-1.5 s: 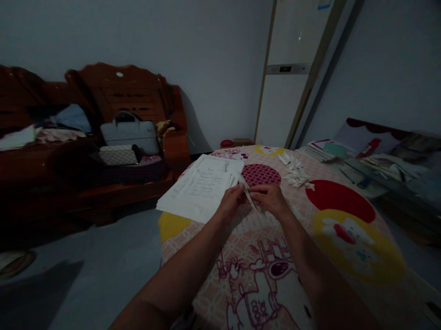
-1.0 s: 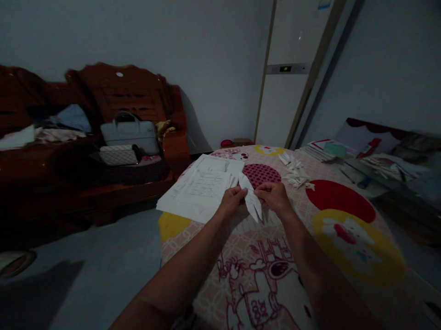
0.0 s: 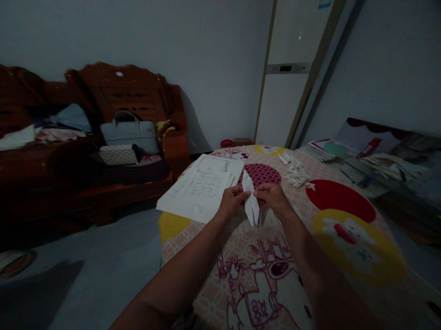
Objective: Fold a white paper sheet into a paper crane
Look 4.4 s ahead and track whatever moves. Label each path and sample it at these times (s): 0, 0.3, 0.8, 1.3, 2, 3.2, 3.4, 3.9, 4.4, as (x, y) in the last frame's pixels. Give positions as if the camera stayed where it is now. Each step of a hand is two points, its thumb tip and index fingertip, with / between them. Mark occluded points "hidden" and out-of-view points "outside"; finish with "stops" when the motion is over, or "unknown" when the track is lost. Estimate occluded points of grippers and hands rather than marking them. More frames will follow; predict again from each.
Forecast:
white folded paper crane: (250, 198) (250, 198) (250, 186) (251, 191) (251, 191) (246, 198) (247, 198) (250, 196) (251, 196)
left hand: (252, 193)/(248, 193) (249, 191)/(241, 182) (250, 191)/(248, 188) (250, 191)/(246, 181) (251, 192)/(248, 185) (248, 195)/(245, 189) (249, 196)/(247, 190) (250, 195)/(250, 191) (249, 197)/(249, 193)
right hand: (254, 194)/(255, 195) (254, 194)/(255, 195) (255, 190)/(256, 189) (255, 189)/(254, 182) (253, 191)/(254, 190) (250, 200)/(245, 195) (252, 199)/(247, 197) (251, 193)/(252, 195) (251, 193)/(254, 194)

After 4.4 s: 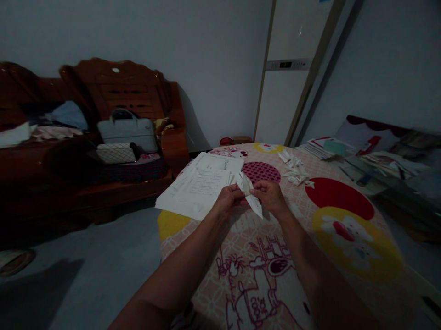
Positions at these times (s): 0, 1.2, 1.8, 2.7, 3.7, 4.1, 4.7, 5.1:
left hand: (248, 195)/(248, 191) (252, 192)/(248, 193) (251, 193)/(249, 190) (251, 193)/(257, 188) (252, 195)/(246, 192) (249, 194)/(247, 191) (249, 191)/(246, 187) (249, 190)/(246, 182)

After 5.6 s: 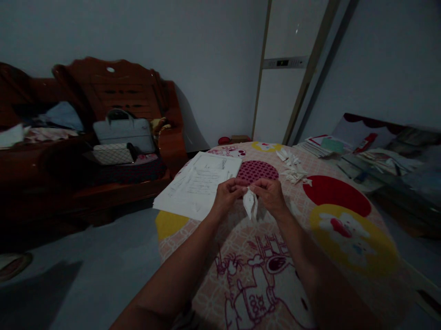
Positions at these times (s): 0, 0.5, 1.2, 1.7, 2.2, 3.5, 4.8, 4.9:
left hand: (250, 189)/(247, 187) (251, 189)/(245, 194) (249, 187)/(242, 192) (250, 187)/(244, 193) (254, 189)/(254, 198) (256, 197)/(258, 191) (251, 194)/(250, 191) (251, 194)/(250, 191)
right hand: (251, 187)/(252, 191) (250, 186)/(252, 190) (248, 189)/(251, 194) (250, 189)/(253, 194) (261, 198)/(260, 202) (261, 198)/(260, 208) (261, 201)/(259, 190) (261, 200)/(259, 190)

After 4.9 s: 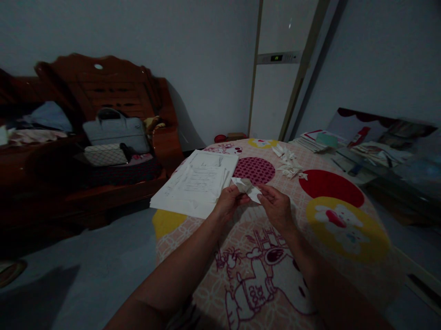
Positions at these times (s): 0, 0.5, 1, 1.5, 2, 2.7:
right hand: (258, 195)/(256, 186) (258, 195)/(257, 187) (255, 197)/(254, 188) (258, 198)/(257, 196) stops

